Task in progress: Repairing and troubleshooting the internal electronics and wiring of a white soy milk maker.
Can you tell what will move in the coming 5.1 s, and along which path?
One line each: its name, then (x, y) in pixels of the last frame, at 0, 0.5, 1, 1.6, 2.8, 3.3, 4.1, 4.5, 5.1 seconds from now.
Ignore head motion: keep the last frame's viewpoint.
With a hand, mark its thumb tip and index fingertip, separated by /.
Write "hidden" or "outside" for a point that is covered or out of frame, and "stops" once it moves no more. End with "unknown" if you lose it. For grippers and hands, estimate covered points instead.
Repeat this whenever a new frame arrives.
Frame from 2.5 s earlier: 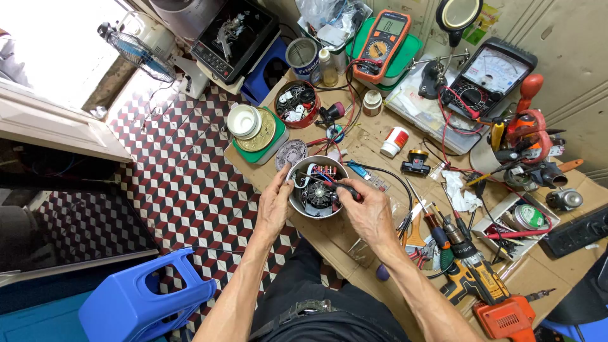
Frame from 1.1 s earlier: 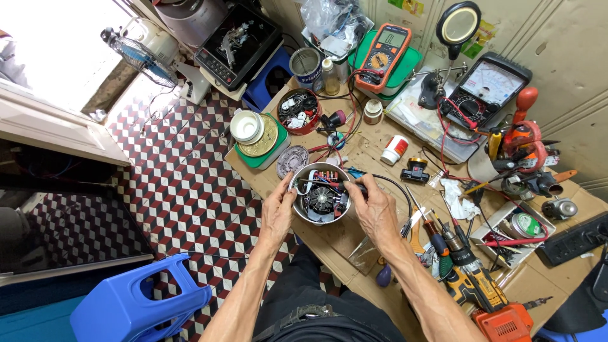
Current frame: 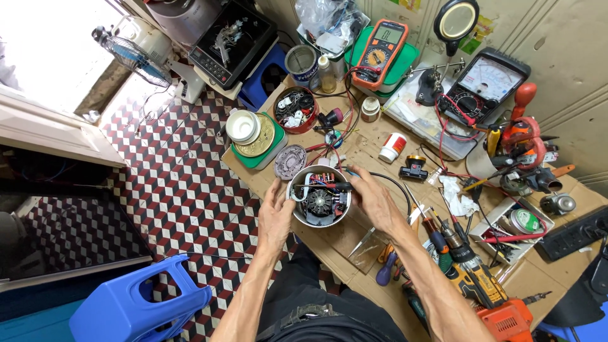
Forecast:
black and red soldering iron: (340, 186) (346, 181) (347, 185) (343, 198) (337, 216) stops
left hand: (292, 201)/(278, 179) (300, 200)/(295, 180) (304, 203)/(298, 181) (303, 224)/(284, 190) (294, 221)/(283, 195) (294, 221)/(285, 195) (289, 218)/(279, 194) stops
right hand: (357, 177)/(351, 170) (359, 179)/(361, 176) (359, 175)/(363, 186) (350, 186)/(361, 208) (340, 216)/(343, 213) stops

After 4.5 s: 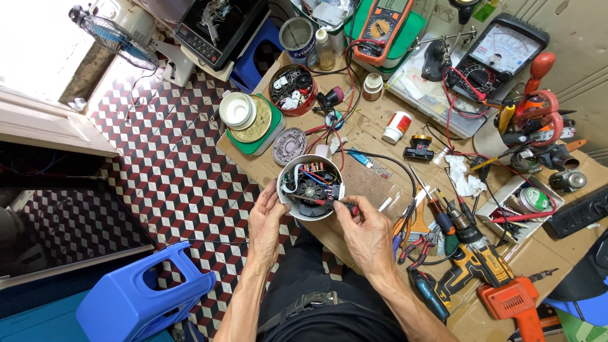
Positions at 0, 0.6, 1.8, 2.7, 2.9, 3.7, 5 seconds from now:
black and red soldering iron: (334, 203) (332, 203) (331, 196) (322, 199) (319, 200) (313, 202) (296, 219)
left hand: (286, 206)/(276, 181) (285, 206)/(277, 180) (297, 210)/(284, 181) (294, 209)/(278, 185) (294, 210)/(277, 185) (299, 210)/(284, 191) (300, 210)/(285, 190)
right hand: (337, 207)/(342, 201) (338, 205)/(342, 201) (346, 190)/(356, 211) (342, 191)/(357, 186) (357, 200)/(363, 187) (349, 195)/(353, 192) (351, 206)/(354, 200)

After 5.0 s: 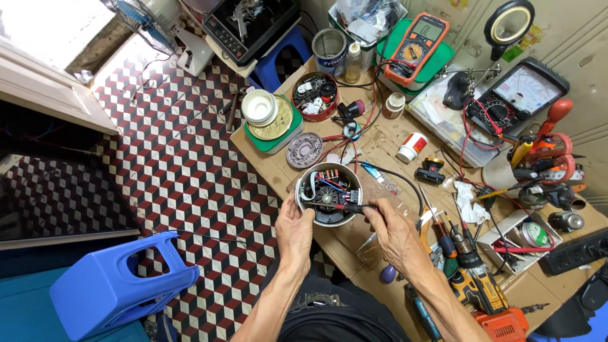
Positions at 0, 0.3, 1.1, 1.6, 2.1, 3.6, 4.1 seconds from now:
white soy milk maker: (329, 195) (326, 196) (323, 197) (322, 189) (314, 189) (320, 195) (311, 186)
black and red soldering iron: (352, 208) (349, 209) (346, 209) (403, 199) (368, 167) stops
left hand: (313, 211)/(300, 189) (312, 213)/(297, 190) (308, 214)/(296, 195) (271, 193)/(267, 177) (284, 172)/(298, 157) (296, 167)/(315, 161) (284, 192)/(292, 190)
right hand: (368, 213)/(370, 209) (366, 214)/(365, 210) (356, 202)/(361, 227) (421, 204)/(408, 218) (356, 205)/(363, 196) (350, 204)/(357, 196) (296, 198)/(343, 177)

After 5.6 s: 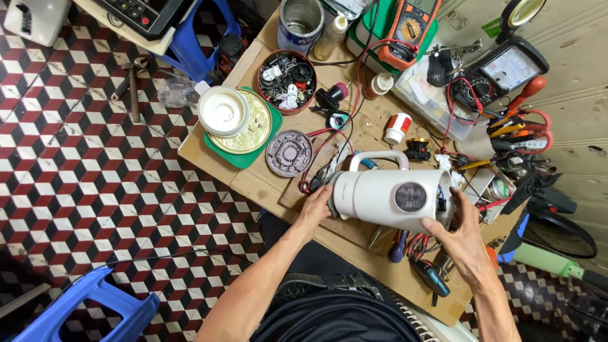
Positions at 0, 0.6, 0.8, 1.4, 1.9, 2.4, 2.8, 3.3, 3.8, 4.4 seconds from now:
white soy milk maker: (389, 198) (422, 213) (441, 230) (485, 259) (475, 257) (416, 235) (393, 212) (385, 228) (393, 225) (391, 225)
left hand: (328, 187)/(331, 184) (350, 190)/(360, 184) (389, 215)/(382, 219) (439, 252)/(426, 260) (457, 244)/(401, 186) (343, 195)/(361, 193) (332, 189)/(331, 189) (364, 214)/(345, 190) (384, 228)/(361, 199) (402, 215)/(398, 203)
right hand: (420, 224)/(458, 189) (502, 231)/(476, 202) (510, 237)/(475, 219) (553, 275)/(522, 240) (539, 269)/(501, 236) (512, 244)/(483, 209) (458, 214)/(444, 194) (428, 212)/(409, 197) (436, 226)/(425, 206) (420, 228)/(423, 217)

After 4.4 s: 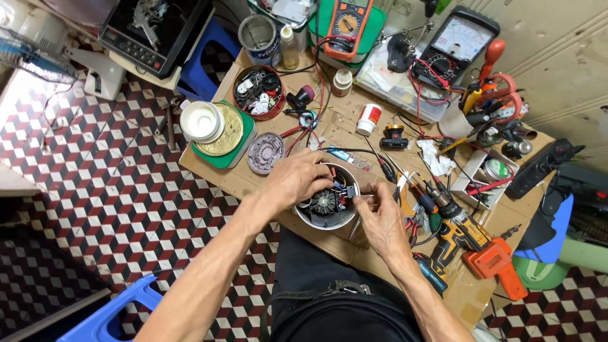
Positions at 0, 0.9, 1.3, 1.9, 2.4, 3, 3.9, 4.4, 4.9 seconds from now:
white soy milk maker: (326, 198) (320, 200) (318, 202) (318, 200) (315, 197) stops
left hand: (330, 185)/(329, 176) (311, 186)/(322, 180) (315, 188)/(328, 188) (320, 182)/(328, 176) (316, 177)/(321, 173) (316, 186)/(326, 182) (310, 164)/(315, 161) stops
right hand: (356, 199)/(365, 191) (349, 200)/(353, 198) (351, 201)/(354, 199) (334, 200)/(343, 193) (333, 199)/(342, 189) (329, 199)/(336, 195) (328, 198)/(331, 182) (332, 200)/(334, 188) (335, 194)/(343, 187)

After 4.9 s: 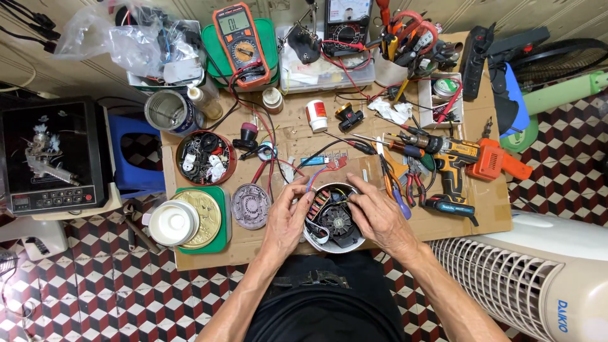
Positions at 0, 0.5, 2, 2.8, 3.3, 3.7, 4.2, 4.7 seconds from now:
white soy milk maker: (334, 219) (336, 215) (335, 217) (339, 222) (336, 225) (338, 233) stops
left hand: (310, 197)/(311, 191) (313, 198)/(313, 191) (319, 207)/(319, 194) (322, 218)/(323, 196) (325, 217)/(321, 201) (337, 207)/(339, 201) (336, 232)/(339, 223) (351, 229)/(346, 208)
right hand: (349, 208)/(353, 198) (357, 211)/(353, 199) (345, 203)/(349, 185) (367, 202)/(365, 188) (372, 205)/(370, 193) (366, 224)/(365, 207) (373, 212)/(371, 198) (364, 217)/(367, 194)

